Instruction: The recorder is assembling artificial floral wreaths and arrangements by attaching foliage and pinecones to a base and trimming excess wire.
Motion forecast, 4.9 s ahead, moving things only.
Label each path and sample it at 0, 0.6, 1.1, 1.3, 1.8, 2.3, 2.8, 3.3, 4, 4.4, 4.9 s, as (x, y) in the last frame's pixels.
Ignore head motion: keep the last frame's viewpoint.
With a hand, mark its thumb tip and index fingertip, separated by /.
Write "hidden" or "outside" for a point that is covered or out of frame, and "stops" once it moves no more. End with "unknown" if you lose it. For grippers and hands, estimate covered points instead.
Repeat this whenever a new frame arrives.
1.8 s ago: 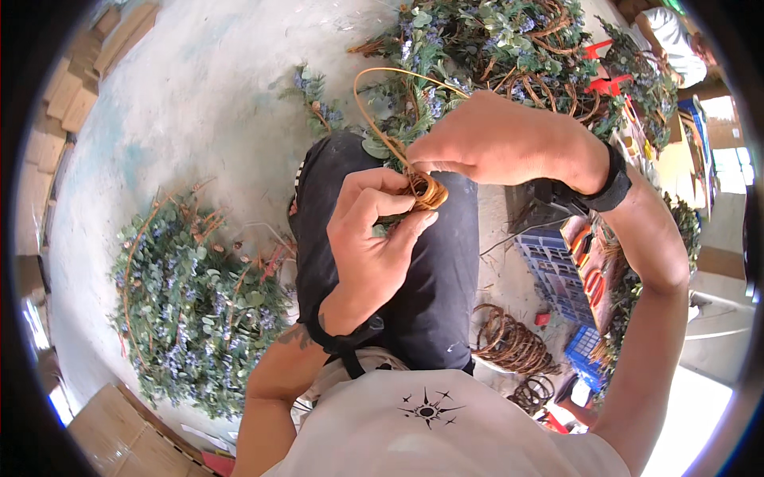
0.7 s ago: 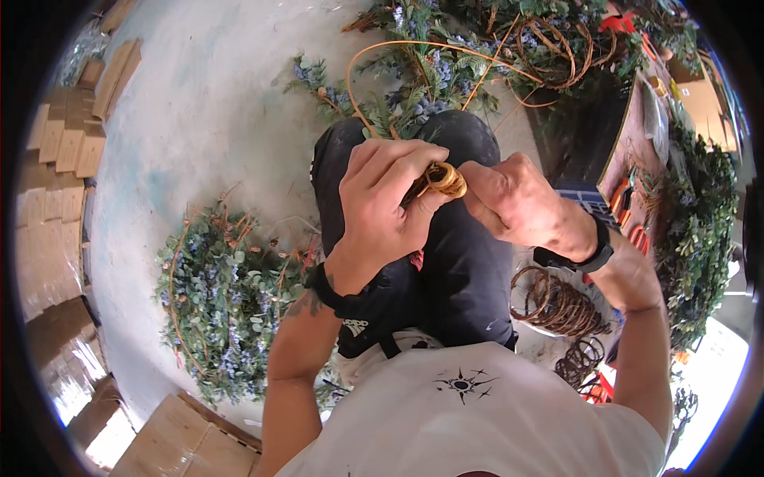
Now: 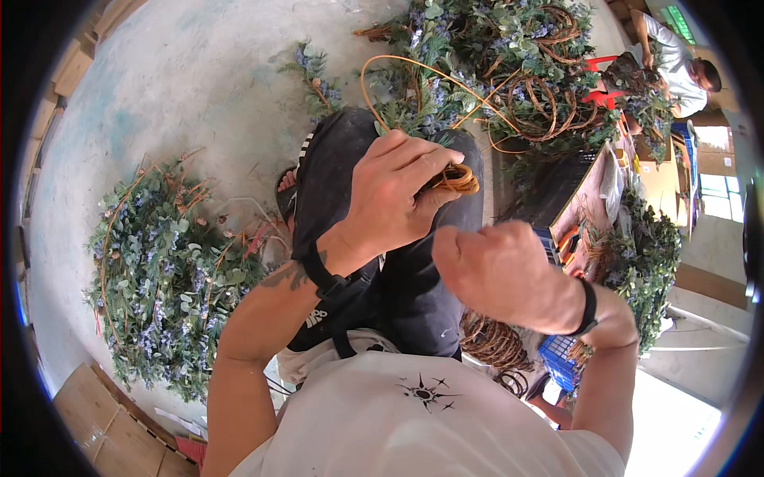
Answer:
artificial foliage arrangement with coiled rattan loop: (449, 176) (448, 178) (438, 179) (439, 179) (447, 177) (431, 176) (418, 175) (408, 171) (403, 165) (392, 165) (388, 160)
left hand: (455, 187)/(456, 156) (455, 191)/(459, 147) (445, 185)/(439, 157) (447, 186)/(436, 158) (451, 185)/(450, 160) (442, 189)/(425, 166) (422, 189)/(426, 157) (411, 188)/(410, 150) (572, 247)/(596, 197) (546, 258)/(564, 232) (557, 236)/(554, 229)
right hand: (460, 256)/(467, 256) (512, 173)/(499, 137) (491, 166)/(484, 153) (496, 210)/(498, 207) (454, 255)/(467, 248) (443, 150)/(444, 145) (453, 198)/(437, 184) (435, 170)/(415, 168) (405, 154)/(389, 136) (404, 165)/(386, 154) (408, 158)/(391, 153)

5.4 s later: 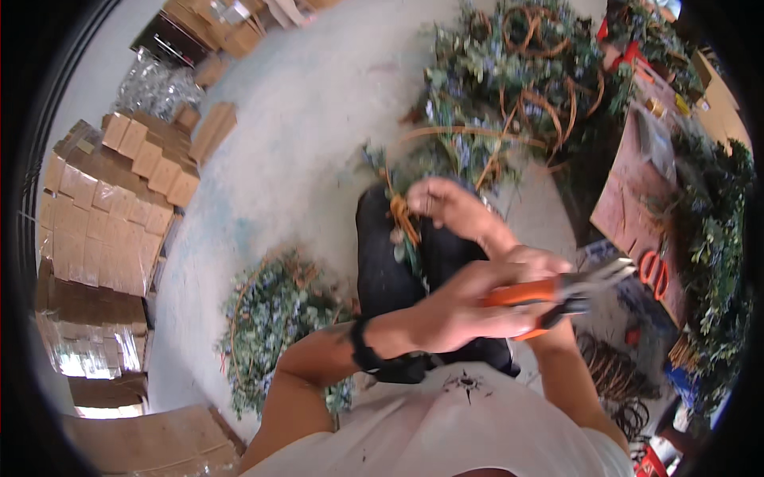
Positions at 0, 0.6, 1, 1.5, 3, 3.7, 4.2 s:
artificial foliage arrangement with coiled rattan loop: (400, 207) (404, 215) (402, 215) (399, 215) (419, 202) (409, 203) (405, 199)
orange-handled pliers: (556, 295) (411, 262) (414, 254) (408, 252) (397, 253) (398, 251) (404, 257)
left hand: (531, 321)/(553, 298) (413, 278)/(432, 276) (426, 270)/(434, 269) (408, 262)/(421, 271) (407, 269)/(412, 266) (400, 270)/(399, 261) (401, 275)/(404, 259)
right hand: (412, 204)/(408, 204) (413, 208)/(409, 204) (412, 210)/(410, 209) (416, 214)/(408, 208) (407, 212)/(414, 203) (405, 212)/(422, 192) (410, 201)/(416, 189)

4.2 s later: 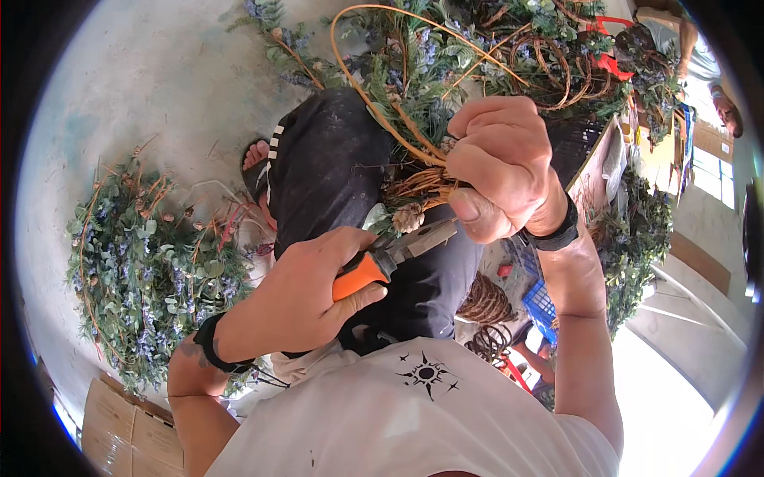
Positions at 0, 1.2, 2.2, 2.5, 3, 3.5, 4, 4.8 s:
artificial foliage arrangement with coiled rattan loop: (430, 174) (445, 179) (435, 164) (444, 182) (458, 180) stops
orange-handled pliers: (382, 259) (343, 181) (433, 179) (430, 140) (350, 145) (366, 172) (347, 188) (367, 184)
left hand: (377, 289)/(370, 250) (318, 184)/(324, 153) (427, 191)/(428, 167) (430, 192)/(434, 166) (351, 173)/(360, 124) (341, 148)/(415, 156) (322, 162)/(388, 166) (347, 167)/(401, 161)
right hand: (451, 195)/(457, 163) (439, 200)/(466, 155) (429, 196)/(452, 171) (435, 203)/(456, 176) (449, 200)/(477, 169) stops

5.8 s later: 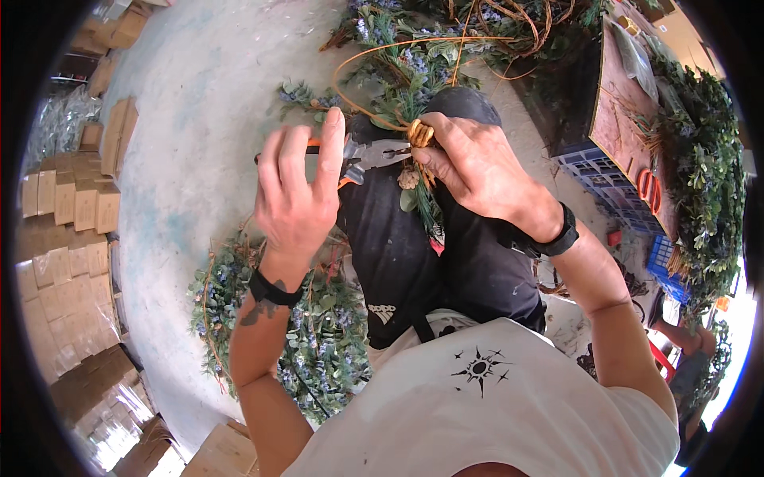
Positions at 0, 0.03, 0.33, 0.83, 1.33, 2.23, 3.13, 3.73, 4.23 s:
orange-handled pliers: (350, 159) (349, 159) (350, 159) (357, 190) (360, 169) (360, 170) (370, 178) (367, 177) (332, 180)
left hand: (314, 143)/(339, 110) (313, 145)/(337, 111) (316, 145)/(335, 115) (361, 203)/(367, 216) (344, 183)/(336, 126) (341, 185)/(344, 148) (368, 192)/(341, 139) (340, 187)/(335, 141) (352, 198)/(354, 189)
right hand: (420, 158)/(428, 129) (420, 158)/(428, 129) (421, 158)/(428, 127) (425, 156)/(416, 118) stops

